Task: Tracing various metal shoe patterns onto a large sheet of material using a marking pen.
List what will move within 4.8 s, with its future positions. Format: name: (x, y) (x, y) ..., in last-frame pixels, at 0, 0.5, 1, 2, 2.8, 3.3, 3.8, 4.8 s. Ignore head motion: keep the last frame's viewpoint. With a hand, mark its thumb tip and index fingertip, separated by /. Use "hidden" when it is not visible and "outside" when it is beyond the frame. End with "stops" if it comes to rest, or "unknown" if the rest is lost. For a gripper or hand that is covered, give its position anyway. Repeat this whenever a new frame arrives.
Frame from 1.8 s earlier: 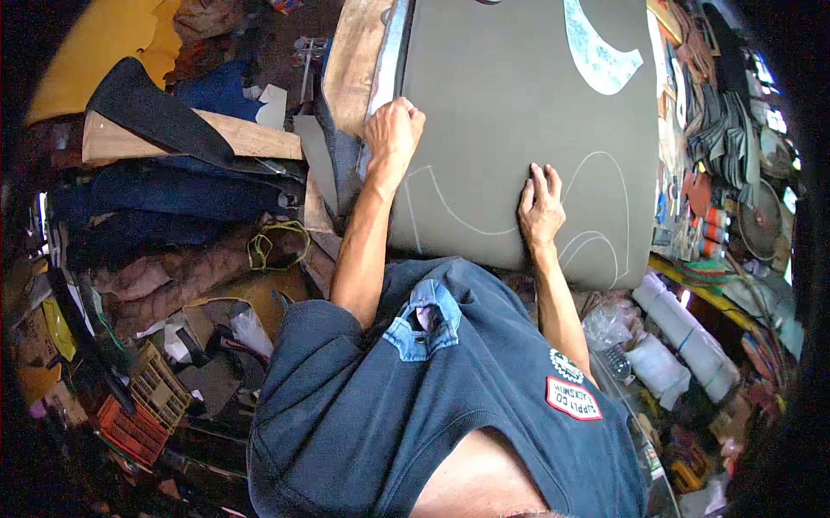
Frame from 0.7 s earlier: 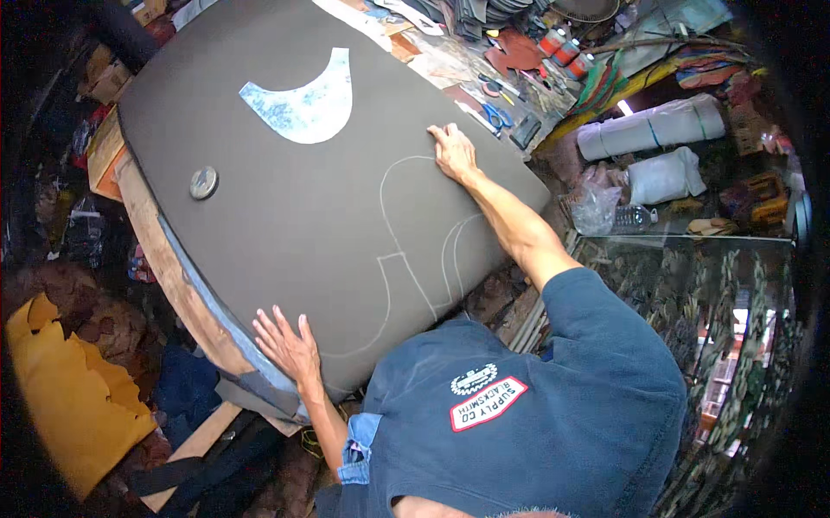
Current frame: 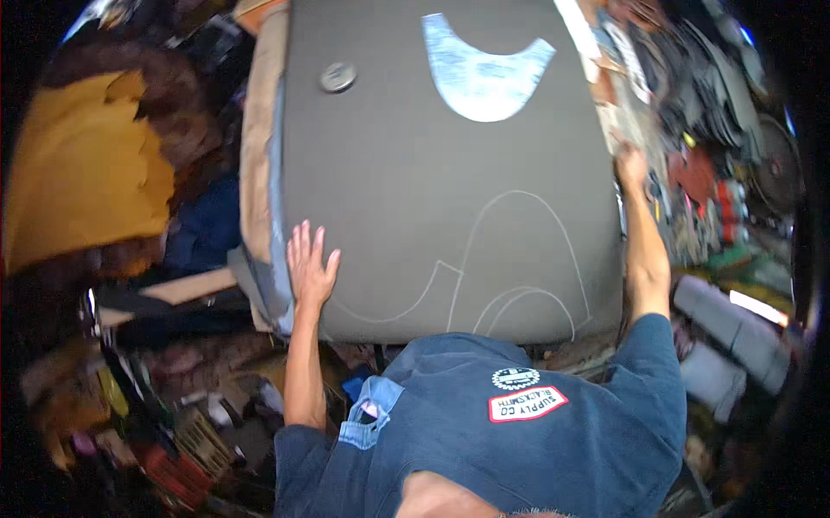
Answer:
curved blue-silver metal shoe pattern: (485, 87) (480, 79) (518, 46) (616, 125) (629, 131) stops
large gray sheet with traced outlines: (447, 175) (447, 175) (447, 175) (447, 175) (475, 151) (444, 221) (437, 222) (439, 242)
left hand: (334, 253)/(318, 229) (342, 233)/(314, 216) (339, 232)/(313, 219) (326, 232)/(303, 219) (289, 199)/(277, 194) (307, 253)/(298, 248) (317, 276)/(307, 274) (273, 175)/(274, 166)
right hand: (618, 150)/(614, 133) (462, 111)/(470, 85) (521, 78)/(539, 68) (633, 152)/(631, 149) (601, 268)/(621, 267) (613, 278)/(626, 272) (617, 277)/(630, 272) (652, 197)/(655, 193)

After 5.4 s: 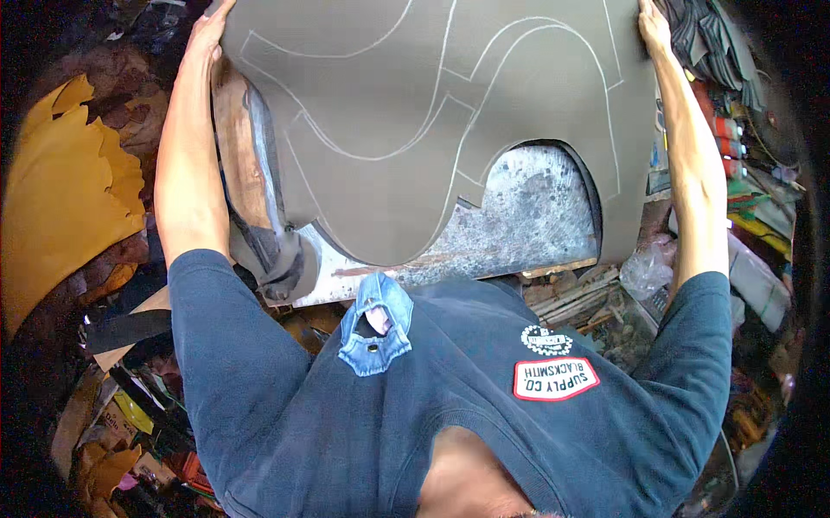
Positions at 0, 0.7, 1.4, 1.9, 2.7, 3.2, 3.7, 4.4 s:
large gray sheet with traced outlines: (441, 91) (443, 103) (436, 87) (432, 81) (437, 102) (435, 107) (432, 84) (446, 65)
left hand: outside (285, 86)/(279, 83) (275, 123)/(266, 125) (324, 161)/(313, 160) (318, 153)/(299, 137) (317, 158)/(300, 140) (382, 157)/(364, 131) (421, 154)/(401, 119)
right hand: outside (638, 157)/(645, 153) (617, 132)/(623, 124) (507, 158)/(512, 158) (507, 156)/(510, 160) (503, 163)/(504, 165) (501, 166)/(505, 167) (520, 126)/(517, 122)

